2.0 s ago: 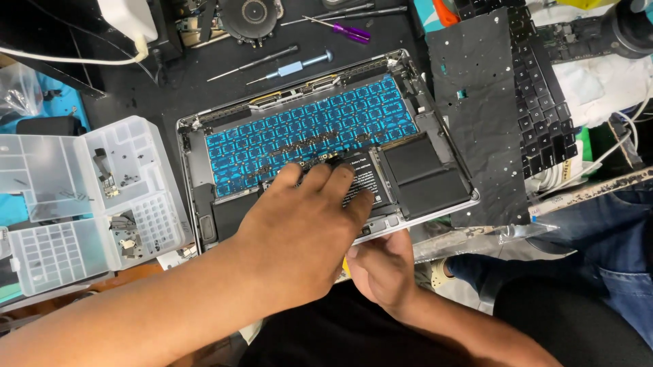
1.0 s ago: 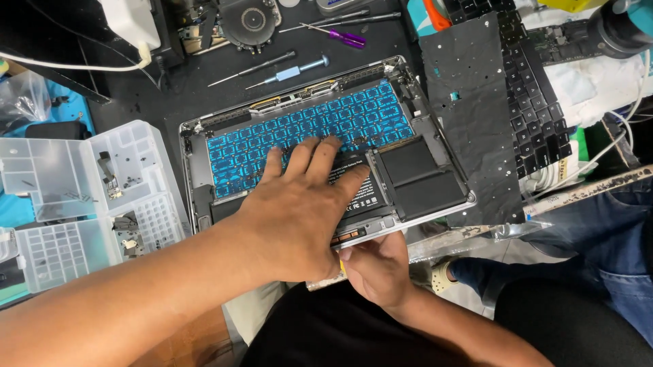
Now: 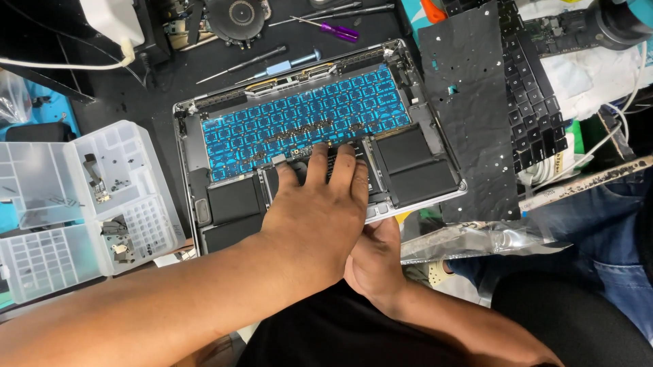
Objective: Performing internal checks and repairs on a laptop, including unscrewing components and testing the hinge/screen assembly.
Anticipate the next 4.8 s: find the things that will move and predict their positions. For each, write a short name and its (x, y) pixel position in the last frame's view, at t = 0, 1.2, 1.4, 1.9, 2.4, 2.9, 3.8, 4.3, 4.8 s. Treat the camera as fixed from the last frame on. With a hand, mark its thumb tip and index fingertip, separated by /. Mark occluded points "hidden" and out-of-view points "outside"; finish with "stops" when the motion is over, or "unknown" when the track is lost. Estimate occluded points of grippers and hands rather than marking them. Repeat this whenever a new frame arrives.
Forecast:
gray laptop with bottom cover removed: (314, 150) (355, 94) (293, 66) (265, 56) (282, 112) (293, 124) (295, 106) (315, 87) (297, 60)
left hand: (335, 247)/(359, 163) (356, 249)/(344, 164) (359, 222)/(291, 123) (285, 243)/(214, 127) unknown
right hand: (347, 243)/(348, 200) (366, 226)/(366, 162) (288, 206)/(264, 147) (251, 220)/(244, 147) (287, 234)/(310, 227) (328, 245)/(374, 238) (336, 228)/(349, 209) (328, 235)/(346, 202) (347, 218)/(353, 222)

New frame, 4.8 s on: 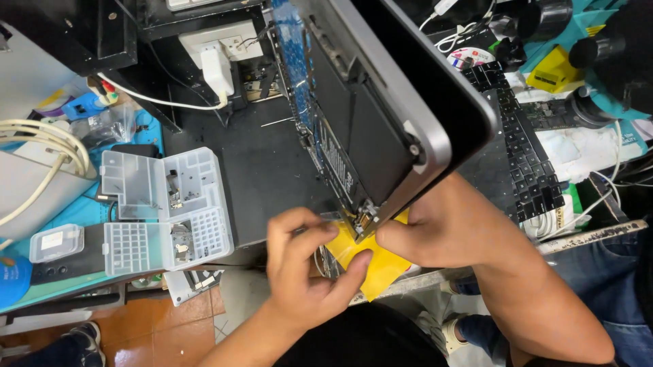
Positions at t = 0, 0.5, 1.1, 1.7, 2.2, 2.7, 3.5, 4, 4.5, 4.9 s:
gray laptop with bottom cover removed: (367, 112) (373, 108) (385, 135) (394, 193) (381, 204) (369, 205) (341, 150) (337, 152) (334, 150) (320, 143)
left hand: (364, 255)/(330, 227) (372, 237)/(347, 202) (347, 285)/(340, 240) (339, 291)/(347, 282) (331, 286)/(337, 270) (316, 248)/(317, 245) (253, 71)/(237, 71) unknown
right hand: (389, 223)/(395, 223) (393, 214)/(408, 219) (394, 242)/(373, 229) (409, 278)/(416, 262) (392, 280)/(400, 234) (383, 290)/(394, 260) (368, 279)/(387, 292) (373, 271)/(382, 278) (374, 288)/(340, 295) (374, 345)/(353, 323)

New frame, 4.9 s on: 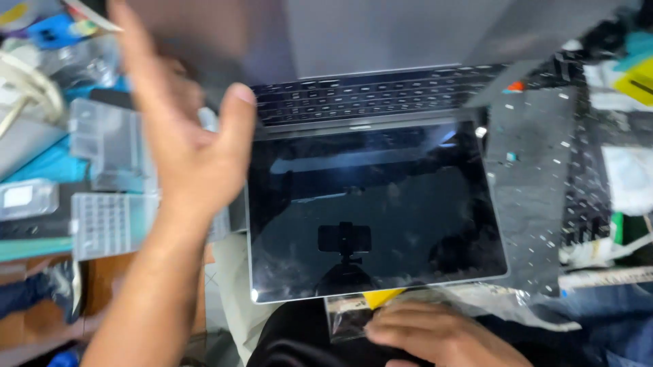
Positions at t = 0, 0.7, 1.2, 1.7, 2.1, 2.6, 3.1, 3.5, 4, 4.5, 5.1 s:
left hand: (239, 85)/(135, 12) (265, 117)/(205, 72) (291, 143)/(200, 101) (283, 145)/(209, 97) (284, 147)/(213, 102) (277, 147)/(210, 110) (280, 148)/(213, 109) (283, 149)/(214, 108) stops
right hand: outside/(362, 334) (381, 349)/(372, 318) (503, 132)/(543, 83) (464, 106)/(506, 83) (465, 104)/(505, 85) (474, 101)/(499, 86) (470, 96)/(496, 81) (461, 99)/(495, 72) (453, 99)/(501, 63) (452, 100)/(505, 59) (453, 136)/(453, 115)

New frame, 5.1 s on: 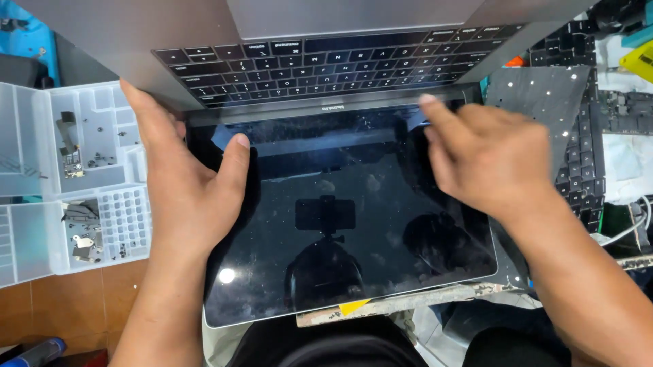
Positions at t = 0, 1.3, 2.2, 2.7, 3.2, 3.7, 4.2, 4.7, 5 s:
gray laptop with bottom cover removed: (334, 114) (332, 116) (327, 121) (321, 121) (313, 125) (322, 125) (327, 124) stops
left hand: (238, 136)/(123, 78) (237, 137)/(125, 79) (236, 136)/(119, 84) (235, 136)/(121, 76) (172, 111)/(120, 37) (174, 114)/(121, 113) (190, 110)/(153, 117) (197, 112)/(202, 106) (199, 110)/(199, 109)
right hand: (439, 119)/(440, 94) (412, 126)/(402, 87) (379, 133)/(360, 92) (361, 132)/(347, 92) (354, 153)/(349, 133) (322, 171)/(313, 143) (314, 170)/(297, 133) (306, 138)/(252, 110) (305, 138)/(252, 107)

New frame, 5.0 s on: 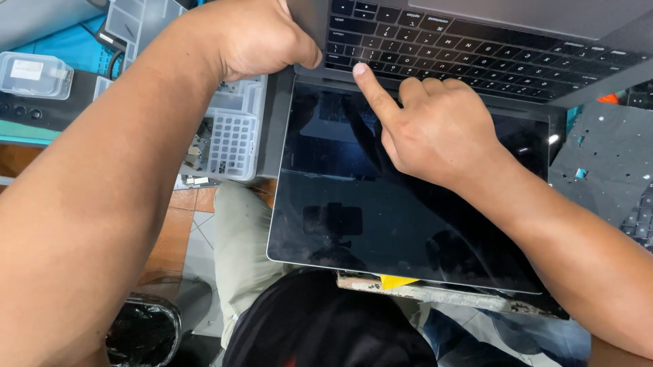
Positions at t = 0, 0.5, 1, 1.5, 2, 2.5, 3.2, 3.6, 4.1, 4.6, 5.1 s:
left hand: (317, 60)/(316, 60) (318, 60)/(338, 50) (312, 61)/(332, 56) (313, 62)/(338, 54) (312, 61)/(332, 53) (314, 56)/(292, 53) (314, 58)/(319, 65) (315, 59)/(329, 65) (317, 58)/(334, 66) (316, 57)/(322, 65) (315, 57)/(316, 64)
right hand: (392, 113)/(360, 71) (392, 119)/(374, 76) (396, 121)/(374, 79) (392, 121)/(374, 75) (391, 119)/(374, 74) (394, 121)/(370, 77) (391, 118)/(374, 71) (390, 118)/(373, 71) (391, 116)/(374, 71) (391, 116)/(374, 70) (390, 120)/(388, 72)

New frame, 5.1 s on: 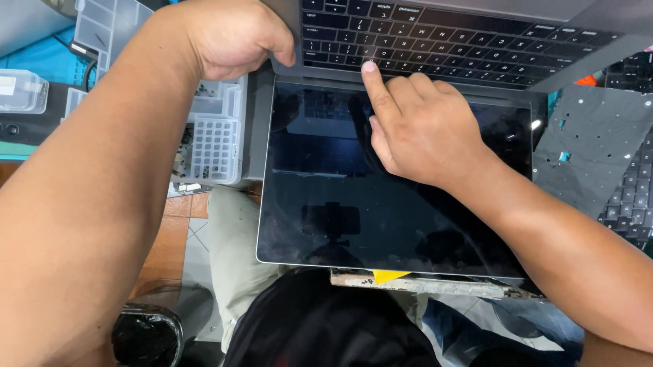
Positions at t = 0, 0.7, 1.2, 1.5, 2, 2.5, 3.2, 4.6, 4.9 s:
left hand: (294, 57)/(296, 64) (293, 56)/(279, 61) (290, 55)/(252, 41) (290, 56)/(255, 39) (289, 57)/(251, 37) (290, 59)/(258, 44) (288, 60)/(250, 34) (292, 64)/(300, 52) (291, 62)/(265, 38)
right hand: (374, 116)/(367, 68) (377, 120)/(375, 72) (381, 119)/(384, 70) (391, 121)/(395, 72) (398, 121)/(405, 72) (408, 120)/(417, 72) (397, 115)/(399, 61) (358, 113)/(347, 58) (386, 112)/(377, 60)

